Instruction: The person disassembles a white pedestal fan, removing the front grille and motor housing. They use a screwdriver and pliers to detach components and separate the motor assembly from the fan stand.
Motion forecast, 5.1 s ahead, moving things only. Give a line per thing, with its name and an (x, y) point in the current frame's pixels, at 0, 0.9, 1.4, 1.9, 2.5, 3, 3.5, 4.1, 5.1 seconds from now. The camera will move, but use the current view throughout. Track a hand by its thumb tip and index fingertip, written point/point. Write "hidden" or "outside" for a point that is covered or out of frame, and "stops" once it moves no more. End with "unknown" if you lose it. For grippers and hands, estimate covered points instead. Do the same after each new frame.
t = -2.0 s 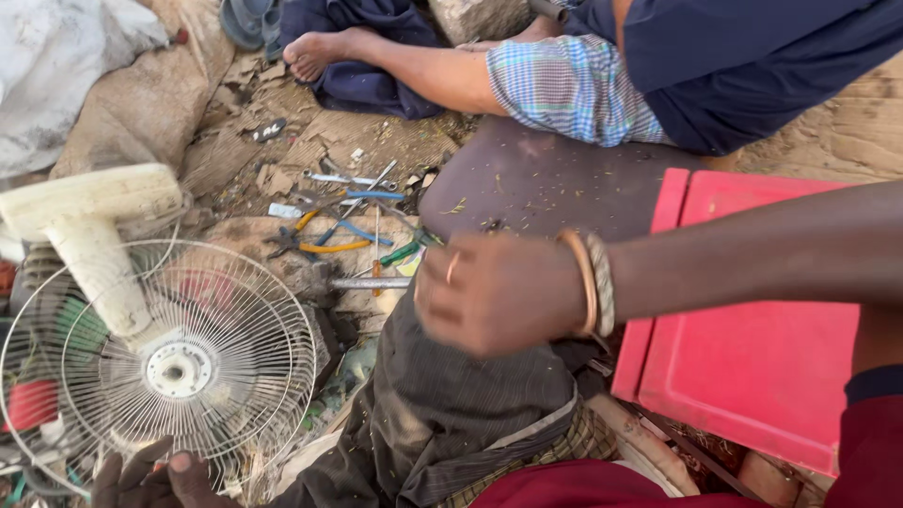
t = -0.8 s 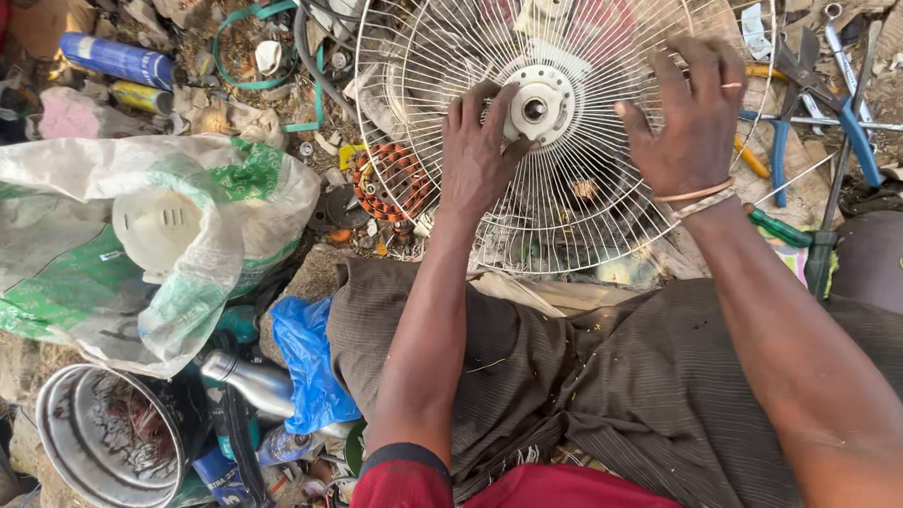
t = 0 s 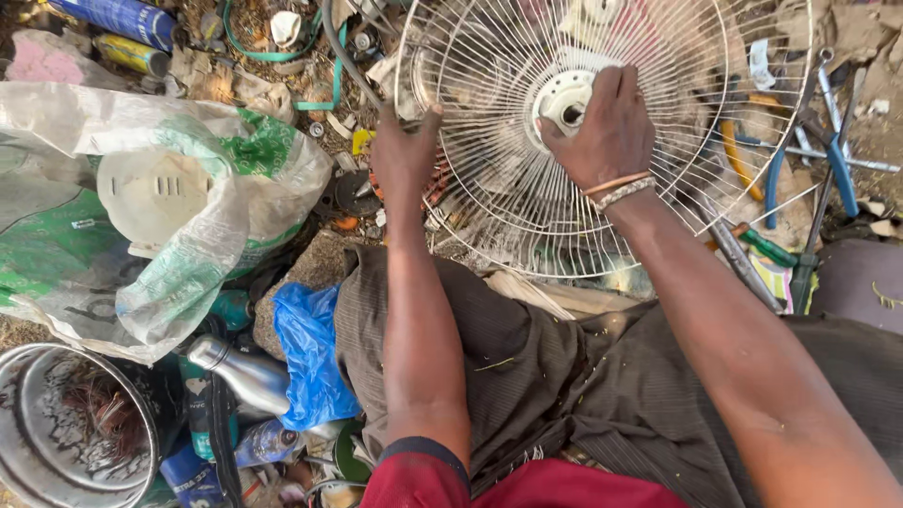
white plastic grille lock nut: (571, 113) (596, 110) (603, 107) (601, 112) (601, 110) (601, 110) (606, 103) stops
left hand: (431, 102)/(381, 94) (434, 83)/(457, 86) (436, 92)/(465, 94) (440, 97)/(453, 89) (438, 95)/(461, 87) (438, 94)/(461, 91) (439, 93)/(464, 104) (440, 94)/(463, 96) (439, 94)/(451, 81)
right hand: (546, 126)/(602, 88) (615, 134)/(598, 97) (582, 132)/(629, 83) (620, 134)/(593, 109) (626, 140)/(587, 123) (602, 138)/(607, 84) (590, 125)/(640, 87) (598, 141)/(640, 80) (600, 125)/(647, 89)

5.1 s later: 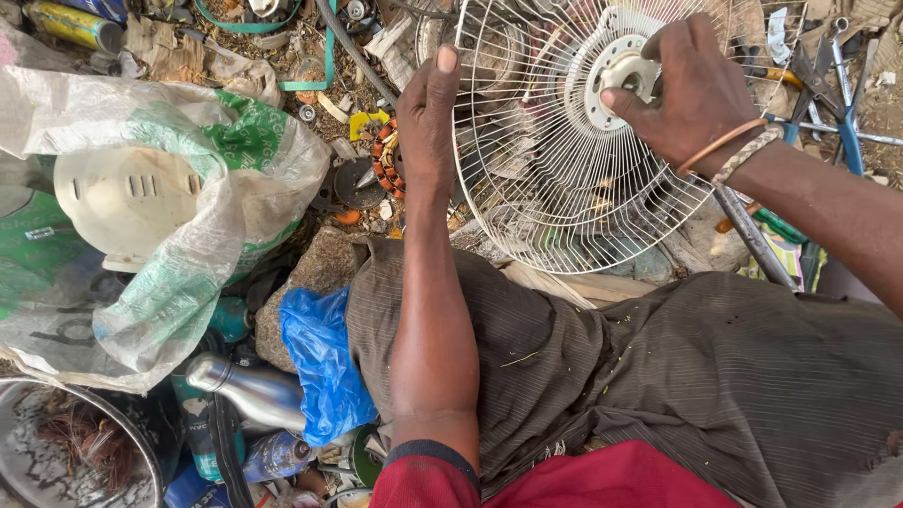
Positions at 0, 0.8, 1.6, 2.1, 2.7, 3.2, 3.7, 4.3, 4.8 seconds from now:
white wire fan grille: (610, 93) (609, 94) (611, 93) (616, 94) (616, 93) (629, 82) (605, 64) (656, 81) (538, 291)
white plastic grille lock nut: (629, 83) (627, 90) (628, 90) (628, 84) (632, 87) (704, 157) outside hidden hidden
left hand: (445, 75)/(451, 59) (442, 72)/(451, 52) (443, 75)/(458, 60) (450, 73)/(467, 72) (452, 73)/(471, 83) (491, 87)/(457, 53) (455, 72)/(433, 53) (416, 157)/(437, 125) (276, 383)/(346, 344)
right hand: (615, 106)/(664, 66) (647, 97)/(639, 50) (627, 119)/(624, 83) (636, 119)/(603, 104) (640, 118)/(630, 72) (729, 163)/(731, 104) outside/(765, 433) (893, 322)/(901, 271) (801, 284)/(755, 290)

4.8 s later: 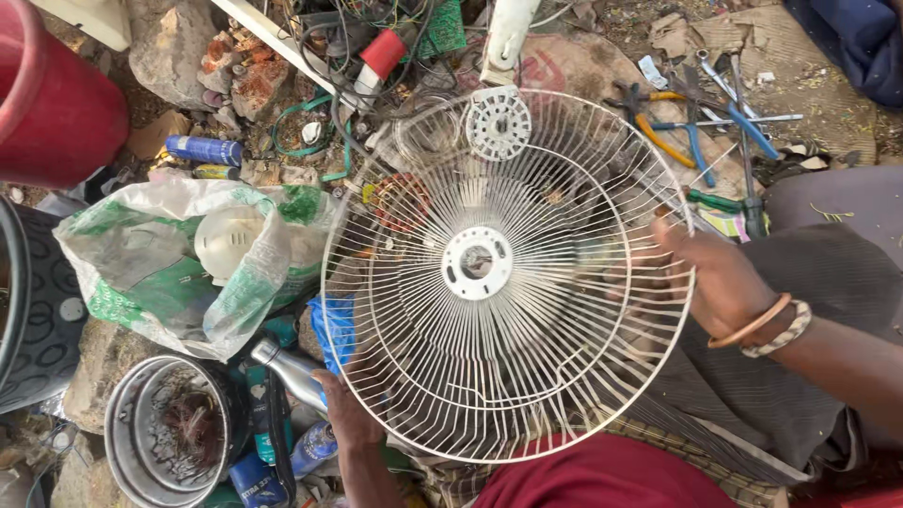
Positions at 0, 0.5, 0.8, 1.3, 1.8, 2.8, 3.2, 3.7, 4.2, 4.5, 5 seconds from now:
round white slotted motor cover: (498, 124) (498, 124) (498, 124) (506, 131) (550, 151) hidden hidden hidden hidden hidden hidden
white plastic fan stand: (508, 34) (508, 34) (508, 34) (508, 34) (508, 34) (508, 34) (519, 25) (555, 55) (532, 84) (513, 62) (473, 76)
metal fan motor: hidden hidden hidden hidden (494, 123) (499, 127) (496, 125) (548, 169) (513, 184) (510, 178) (496, 177)
left hand: (317, 368)/(369, 345) (325, 324)/(391, 296) (390, 235)/(405, 233) (490, 147)/(476, 153) (521, 163)/(519, 159) (506, 135)/(504, 122) (496, 140)/(500, 132) (547, 170)/(546, 166) (483, 168)/(482, 180) (484, 163)/(476, 167) (469, 157)/(464, 157)

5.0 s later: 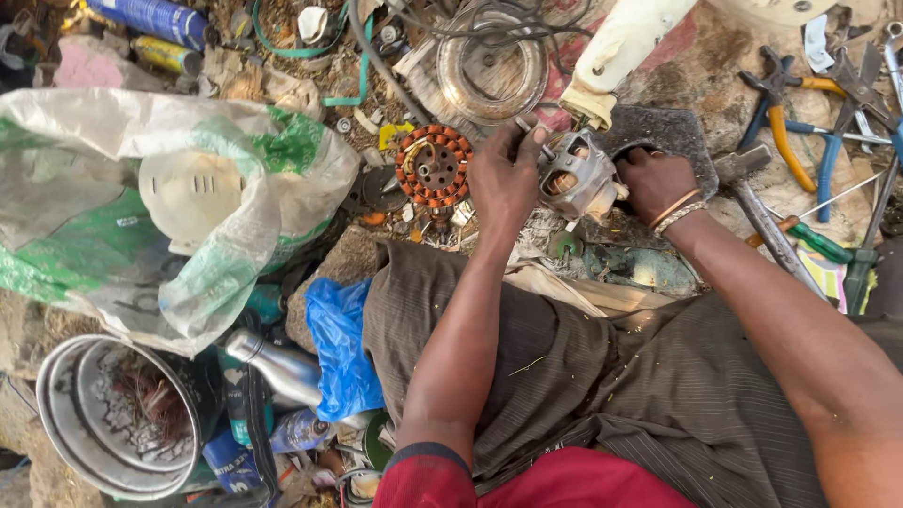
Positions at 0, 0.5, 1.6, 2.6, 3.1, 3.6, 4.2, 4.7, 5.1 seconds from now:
white plastic fan stand: (628, 42) (628, 27) outside outside outside outside outside outside (710, 11)
metal fan motor: (578, 175) (579, 165) hidden (580, 157) (578, 161) (584, 163) (575, 161) (627, 189) (653, 199)
shiny steel ring: (491, 66) (491, 66) (455, 66) (735, 340) outside hidden hidden hidden hidden
small steel cup: (634, 155) (737, 86) hidden hidden hidden hidden hidden hidden hidden
left hand: (543, 130)/(532, 123) (547, 113)/(535, 111) (578, 123)/(572, 127) (536, 110)/(537, 100) (536, 128)/(542, 119) (543, 139)/(539, 130) (541, 134)/(529, 129) (664, 234)/(654, 158) (676, 184)/(668, 161)
right hand: (613, 196)/(616, 167) (688, 94)/(696, 81) (431, 88)/(446, 35) (705, 289)/(705, 264) outside outside (646, 269)/(634, 244) (715, 205)/(656, 211) (853, 227)/(817, 183)

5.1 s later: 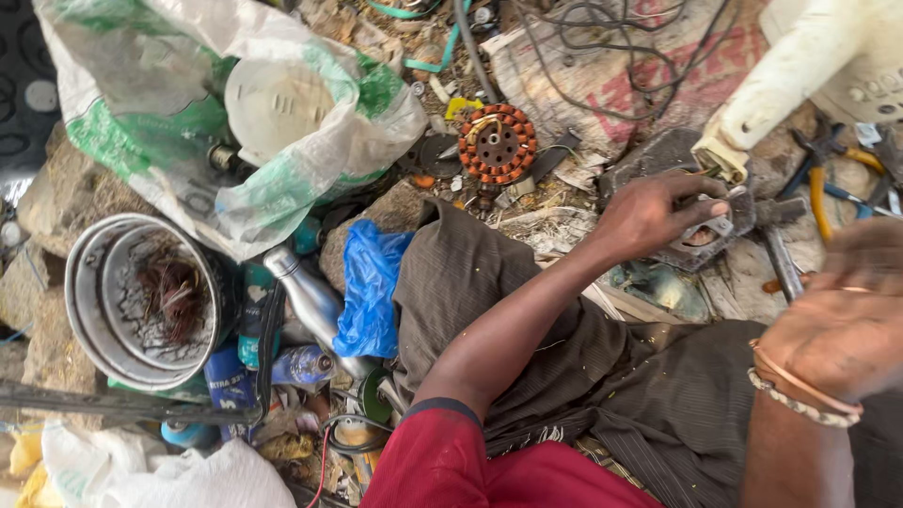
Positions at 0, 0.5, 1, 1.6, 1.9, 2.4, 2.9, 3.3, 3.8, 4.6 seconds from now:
white plastic fan stand: (804, 59) (771, 118) (771, 118) (763, 136) (759, 127) (749, 131) (762, 114) (763, 114) (760, 115) (756, 116)
left hand: (725, 215)/(720, 194) (680, 236)/(679, 170) (632, 275)/(671, 186) (665, 192)/(661, 164) (684, 191)/(682, 167) (700, 197)/(684, 161) (700, 195)/(683, 160) (703, 195)/(684, 162) (707, 195)/(689, 160) (709, 197)/(694, 164)
right hand: (892, 273)/(864, 232) outside (712, 251)/(730, 227) (747, 141)/(761, 169) (724, 140)/(752, 163) (756, 155)/(774, 140) (755, 143)/(765, 118) (751, 147)/(760, 117) (777, 148)/(761, 119) (755, 144)/(752, 122)

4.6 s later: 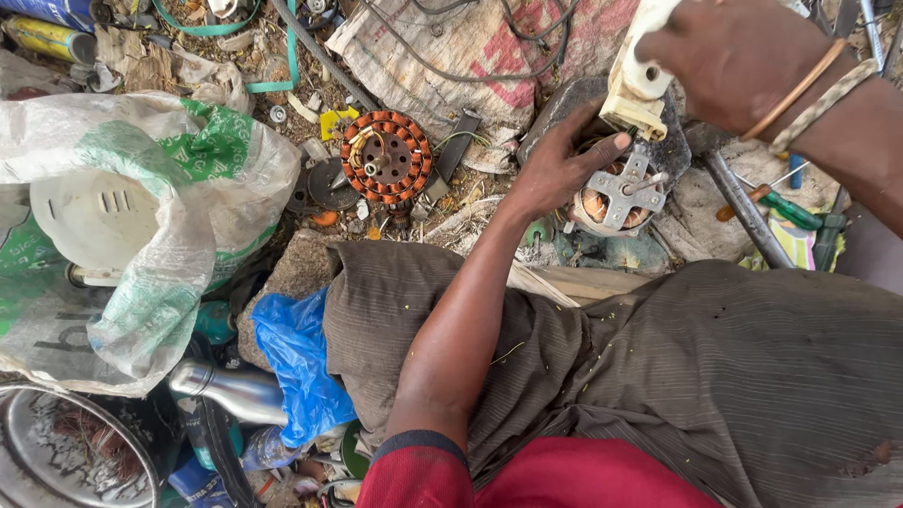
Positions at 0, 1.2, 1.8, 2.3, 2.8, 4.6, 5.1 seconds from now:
white plastic fan stand: (643, 62) (647, 57) (645, 63) (715, 9) stops
small white fan knob: hidden hidden hidden (800, 221) (707, 283) hidden hidden
left hand: (629, 144)/(608, 101) (629, 147)/(600, 98) (602, 113)/(586, 78) (435, 31)/outside (482, 197)/(491, 163) unknown
right hand: (662, 71)/(653, 44) (678, 77)/(675, 36) (690, 57)/(678, 40) (813, 221)/(806, 191) (664, 281)/(672, 270) outside outside

